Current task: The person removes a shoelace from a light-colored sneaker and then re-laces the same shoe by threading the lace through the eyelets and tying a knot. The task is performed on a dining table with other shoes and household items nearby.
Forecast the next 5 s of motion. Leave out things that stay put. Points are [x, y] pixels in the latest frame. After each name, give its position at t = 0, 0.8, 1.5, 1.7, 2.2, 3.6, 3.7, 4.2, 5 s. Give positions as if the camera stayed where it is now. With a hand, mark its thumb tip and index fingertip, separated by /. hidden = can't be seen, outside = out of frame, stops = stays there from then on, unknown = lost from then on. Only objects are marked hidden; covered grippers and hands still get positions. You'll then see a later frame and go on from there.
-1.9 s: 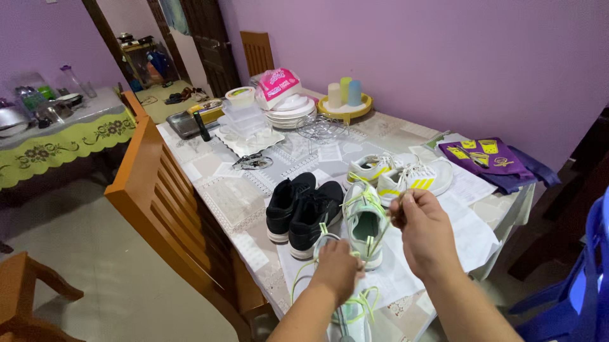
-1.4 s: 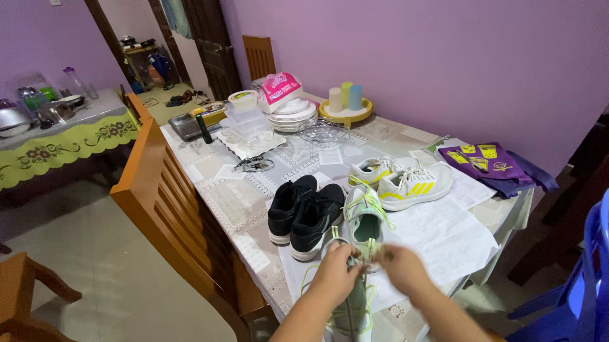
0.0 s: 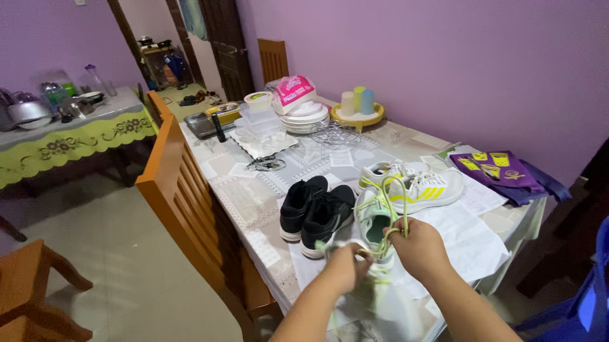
mint green and grey sneaker: [376, 296] [361, 300] [374, 291] [370, 285] [346, 286] stops
neon yellow-green shoelace: [383, 245] [381, 231] [378, 223] [384, 218] [377, 248] [353, 233] [351, 238] [345, 272] [346, 303]
left hand: [372, 265]/[363, 253] [349, 250]/[333, 234] [368, 276]/[358, 272] [362, 276]/[353, 274] [360, 251]/[348, 249] [332, 236]/[332, 233] [334, 244]/[337, 237] [347, 272]/[350, 271] [325, 308]/[316, 309]
right hand: [390, 234]/[394, 238] [384, 232]/[383, 239] [385, 208]/[382, 208] [393, 203]/[394, 201] [410, 218]/[413, 197] [369, 236]/[378, 239] [361, 243]/[367, 246] [348, 267]/[360, 274] [372, 263]/[372, 260]

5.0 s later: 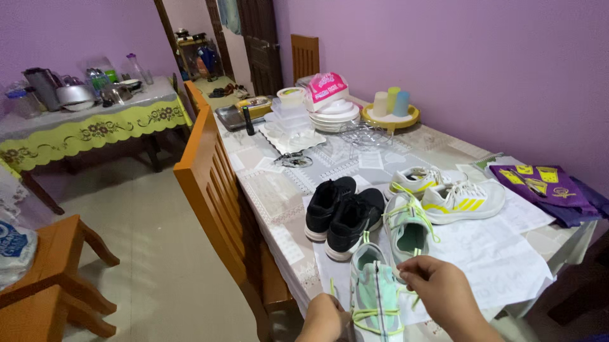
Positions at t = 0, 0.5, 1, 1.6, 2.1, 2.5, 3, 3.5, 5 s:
neon yellow-green shoelace: [371, 313] [373, 315] [374, 315] [370, 315] [370, 313] [371, 314] [369, 315] [368, 316] [354, 288]
left hand: [348, 315]/[338, 315] [351, 314]/[343, 316] [353, 314]/[346, 319] [357, 315]/[350, 319] [359, 313]/[356, 316] [358, 313]/[355, 316] [356, 312]/[353, 319] [354, 314]/[355, 319] [325, 160]/[331, 167]
right hand: [404, 275]/[404, 272] [412, 282]/[410, 281] [399, 292]/[400, 294] [384, 317]/[387, 318] [386, 316]/[388, 317] [386, 317]/[387, 318] [385, 315]/[387, 318] [384, 317]/[387, 319] [384, 321]/[388, 321]

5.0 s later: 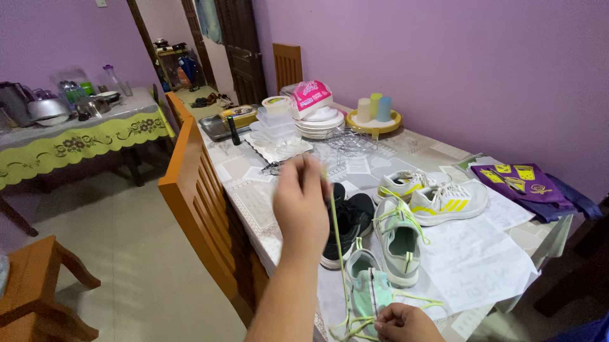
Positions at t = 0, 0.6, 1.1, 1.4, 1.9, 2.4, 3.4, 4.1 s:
neon yellow-green shoelace: [346, 294] [358, 319] [375, 317] stops
left hand: [313, 168]/[319, 175] [330, 161]/[332, 162] [361, 308]/[362, 304] [357, 304]/[352, 297] [367, 304]/[359, 294] [361, 304]/[356, 293] [365, 302]/[358, 289] [364, 303]/[361, 288]
right hand: [378, 325]/[382, 325] [383, 301]/[383, 300] [400, 298]/[397, 290] [398, 305]/[399, 304] [388, 304]/[389, 302] [388, 299]/[391, 297] [388, 296]/[389, 295] [383, 298]/[387, 299]

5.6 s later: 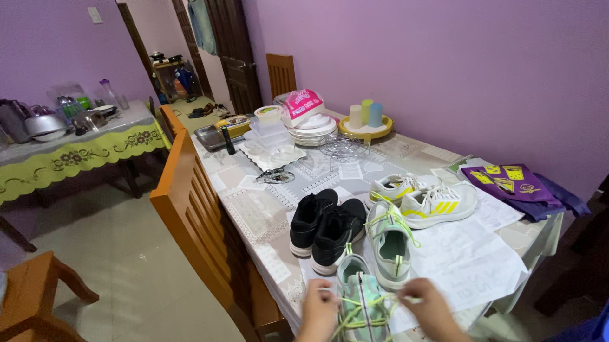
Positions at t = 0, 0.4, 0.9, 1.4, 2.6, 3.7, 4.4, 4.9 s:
mint green and grey sneaker: [363, 307] [363, 307] [363, 307] [362, 305] [361, 305] [367, 320] stops
left hand: [332, 299]/[325, 286] [270, 267]/[259, 260] [332, 292]/[339, 289] [350, 312]/[346, 300] [344, 312]/[342, 304] [320, 270]/[318, 250] [352, 285]/[356, 272] [356, 287]/[352, 287]
right hand: [404, 298]/[407, 293] [484, 272]/[470, 269] [382, 304]/[384, 302] [374, 310]/[378, 304] [377, 315]/[379, 305] [402, 279]/[400, 282] [364, 289]/[363, 285] [362, 287]/[363, 285]

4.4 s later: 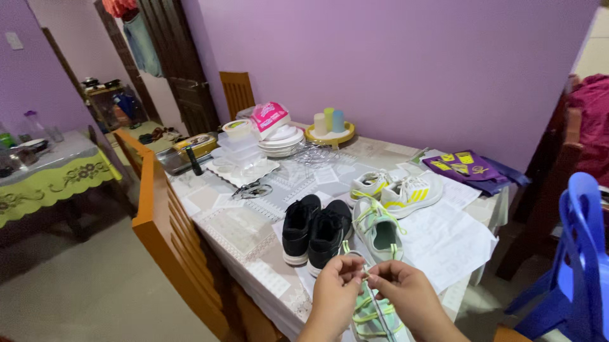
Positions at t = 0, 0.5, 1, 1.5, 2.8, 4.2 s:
neon yellow-green shoelace: [369, 302] [368, 299] [375, 300] [383, 297] [387, 312] [382, 310]
left hand: [362, 277]/[362, 264] [365, 279]/[360, 279] [370, 273]/[363, 277] [384, 265]/[378, 267] [374, 268]/[368, 270] [373, 268]/[368, 269]
right hand: [371, 278]/[369, 275] [369, 278]/[368, 276] [374, 273]/[373, 273] [389, 263]/[388, 263] [393, 291]/[393, 296] [386, 295]/[387, 299]

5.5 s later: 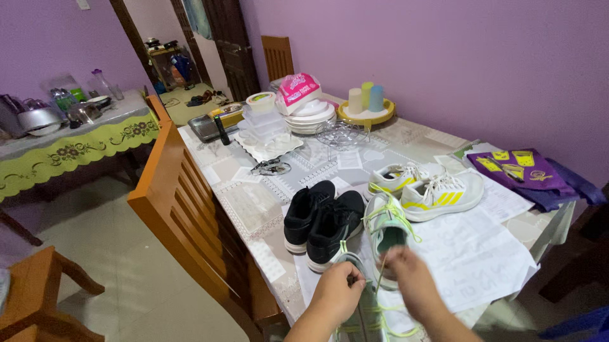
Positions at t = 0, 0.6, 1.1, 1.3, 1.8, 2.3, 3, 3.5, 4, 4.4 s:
mint green and grey sneaker: [364, 312] [358, 304] [352, 304] [355, 295] [372, 302] [360, 312] [359, 319] stops
neon yellow-green shoelace: [378, 302] [364, 311] [365, 303] [357, 290] [375, 307] [355, 318] [354, 326] [356, 326] [355, 327] [335, 310]
left hand: [363, 282]/[358, 282] [348, 281]/[342, 281] [325, 289]/[321, 289] [323, 300]/[318, 302] [353, 299]/[347, 297] [336, 310]/[333, 311] [334, 319]/[332, 321] [337, 315]/[336, 317] [341, 306]/[336, 305] [320, 212]/[323, 213]
right hand: [391, 253]/[384, 256] [378, 294]/[374, 281] [388, 266]/[386, 269] [386, 263]/[390, 265] [380, 293]/[385, 279] [361, 300]/[371, 296] [361, 309]/[370, 303] stops

